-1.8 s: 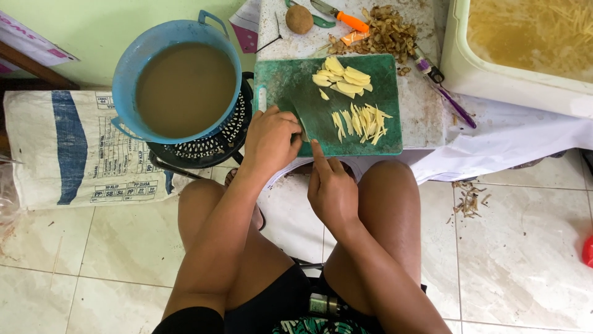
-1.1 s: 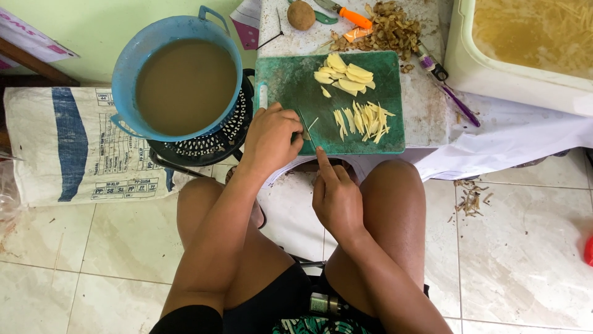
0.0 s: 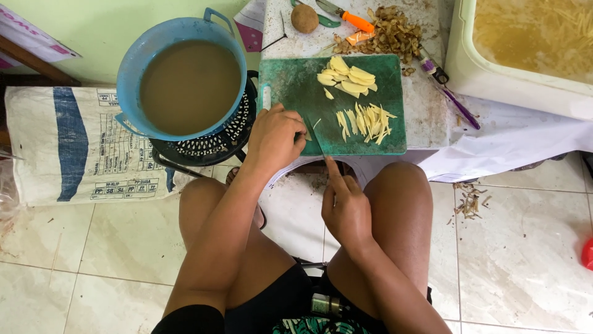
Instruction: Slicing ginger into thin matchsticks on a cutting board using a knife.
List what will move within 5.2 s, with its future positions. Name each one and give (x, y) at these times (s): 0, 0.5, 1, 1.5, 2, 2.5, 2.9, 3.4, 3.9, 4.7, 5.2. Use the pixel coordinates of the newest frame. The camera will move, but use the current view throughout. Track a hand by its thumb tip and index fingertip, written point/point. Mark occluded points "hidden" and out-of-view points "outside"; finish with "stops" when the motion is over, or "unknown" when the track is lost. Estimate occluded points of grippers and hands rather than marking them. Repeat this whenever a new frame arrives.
black-handled kitchen knife: (323, 154) (317, 153) (315, 151) (312, 139) (326, 152) (316, 153) (314, 146) (317, 149) (323, 153) (313, 143) (317, 152)
right hand: (334, 186)/(328, 156) (327, 180)/(320, 151) (325, 180)/(317, 152) (320, 168)/(314, 141) (335, 180)/(329, 152) (326, 182)/(319, 154) (322, 174)/(316, 147) (326, 176)/(320, 149) (332, 181)/(325, 153) (320, 170)/(314, 143) (326, 179)/(319, 151)

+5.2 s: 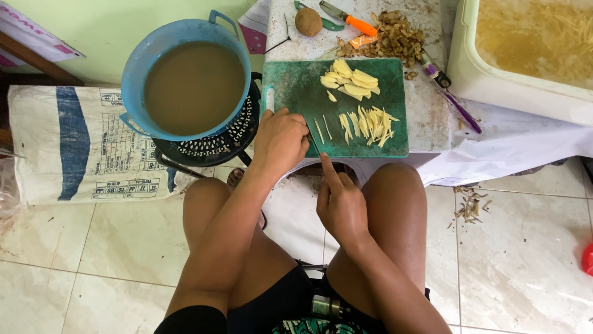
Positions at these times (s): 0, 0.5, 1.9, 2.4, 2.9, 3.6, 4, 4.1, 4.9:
black-handled kitchen knife: (320, 154) (318, 143) (319, 152) (331, 155) (321, 153) (319, 155) (315, 143) (315, 143) (321, 158)
right hand: (329, 182)/(322, 154) (327, 171)/(322, 142) (324, 179)/(321, 151) (341, 182)/(335, 153) (330, 183)/(322, 154) (329, 183)/(321, 155) (322, 172)/(317, 144) (323, 173)/(318, 144) (331, 183)/(324, 156)

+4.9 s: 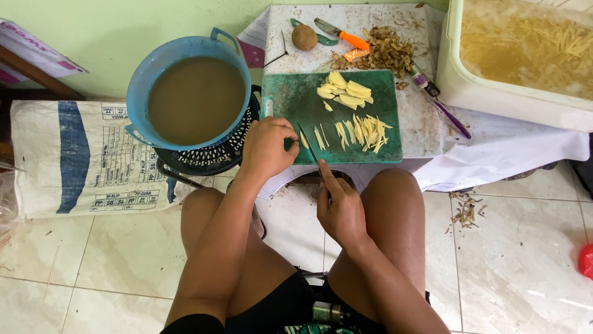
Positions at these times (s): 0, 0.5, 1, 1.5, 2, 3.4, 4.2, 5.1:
black-handled kitchen knife: (317, 161) (316, 162) (319, 162) (318, 166) (343, 161) (373, 155) (368, 156) (327, 165)
small bunch of ginger matchsticks: (322, 137) (322, 137) (322, 137) (322, 137) (341, 134) stops
left hand: (294, 143)/(296, 143) (299, 144)/(299, 141) (299, 139)/(299, 140) (287, 127)/(292, 124) (296, 119)/(303, 114) (352, 97)/(351, 99) (342, 99)/(342, 99) (297, 139)/(297, 128)
right hand: (327, 186)/(320, 160) (326, 186)/(318, 160) (332, 187)/(324, 160) (329, 189)/(324, 164) (349, 187)/(349, 159) (370, 183)/(381, 155) (366, 183)/(377, 155) (335, 188)/(332, 164)

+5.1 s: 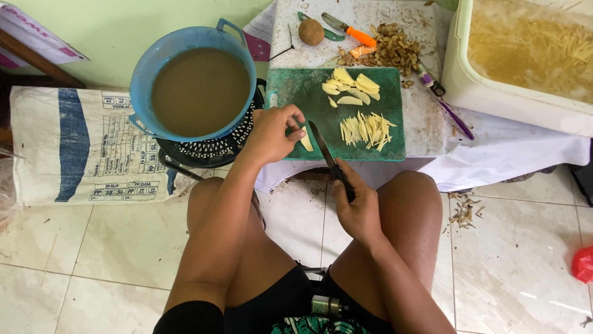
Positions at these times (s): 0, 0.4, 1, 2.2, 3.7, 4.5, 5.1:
black-handled kitchen knife: (332, 161) (327, 160) (319, 162) (318, 161) (318, 158) (314, 156) (317, 161)
left hand: (301, 135)/(302, 124) (299, 129)/(300, 127) (296, 142)/(299, 142) stops
right hand: (339, 184)/(336, 161) (336, 184)/(333, 156) (330, 187)/(323, 161) (327, 189)/(318, 161) (328, 184)/(321, 156) (324, 184)/(316, 156) (329, 190)/(320, 163)

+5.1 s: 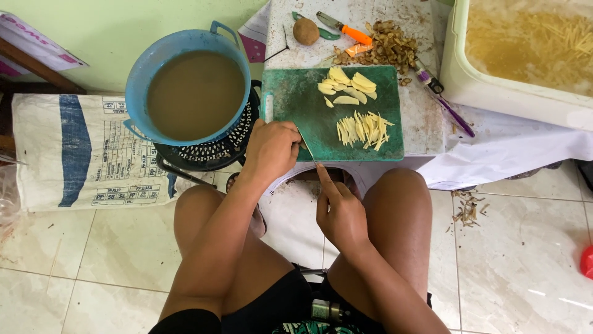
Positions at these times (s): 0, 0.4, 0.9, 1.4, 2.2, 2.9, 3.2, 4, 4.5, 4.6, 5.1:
black-handled kitchen knife: (315, 162) (307, 149) (316, 154) (309, 155) (308, 155) (313, 155) (309, 156) (304, 149) (309, 157) (306, 151) (313, 153)
right hand: (328, 192)/(319, 165) (317, 176)/(310, 149) (326, 179)/(319, 152) (319, 181)/(311, 155) (316, 181)/(310, 155) (321, 181)/(314, 154) (318, 181)/(311, 155) (313, 176)/(305, 151) (318, 183)/(310, 156) (315, 177)/(308, 151) (322, 179)/(317, 152)

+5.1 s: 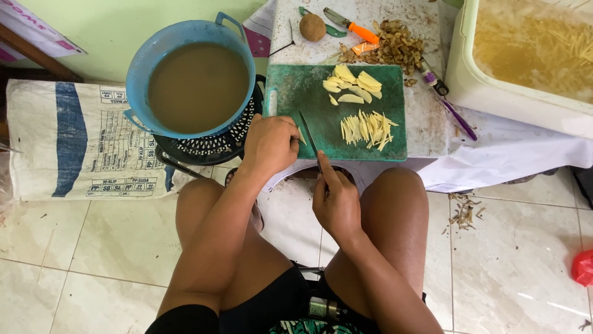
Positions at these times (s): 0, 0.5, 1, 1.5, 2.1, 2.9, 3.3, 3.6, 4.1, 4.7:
black-handled kitchen knife: (317, 152) (310, 155) (310, 154) (311, 155) (313, 162) (352, 154) (356, 154) (352, 154) (382, 148) (381, 149)
small bunch of ginger matchsticks: (347, 130) (347, 130) (347, 130) (347, 130) (347, 130) (352, 129) (361, 129) (363, 129) (347, 132) (347, 132)
left hand: (294, 140)/(297, 142) (293, 140)/(297, 139) (294, 138)/(296, 140) (291, 141)/(290, 146) (282, 133)/(282, 134) (331, 149)/(343, 136) (335, 153)/(354, 133) (338, 156)/(356, 136) (336, 107)/(337, 97) (347, 104)/(345, 99)
right hand: (324, 179)/(321, 151) (319, 180)/(312, 154) (318, 180)/(311, 153) (319, 182)/(313, 155) (324, 186)/(317, 159) (355, 181)/(352, 156) (358, 181)/(356, 156) (355, 181)/(352, 156) (379, 173)/(389, 149) (380, 175)/(388, 149)

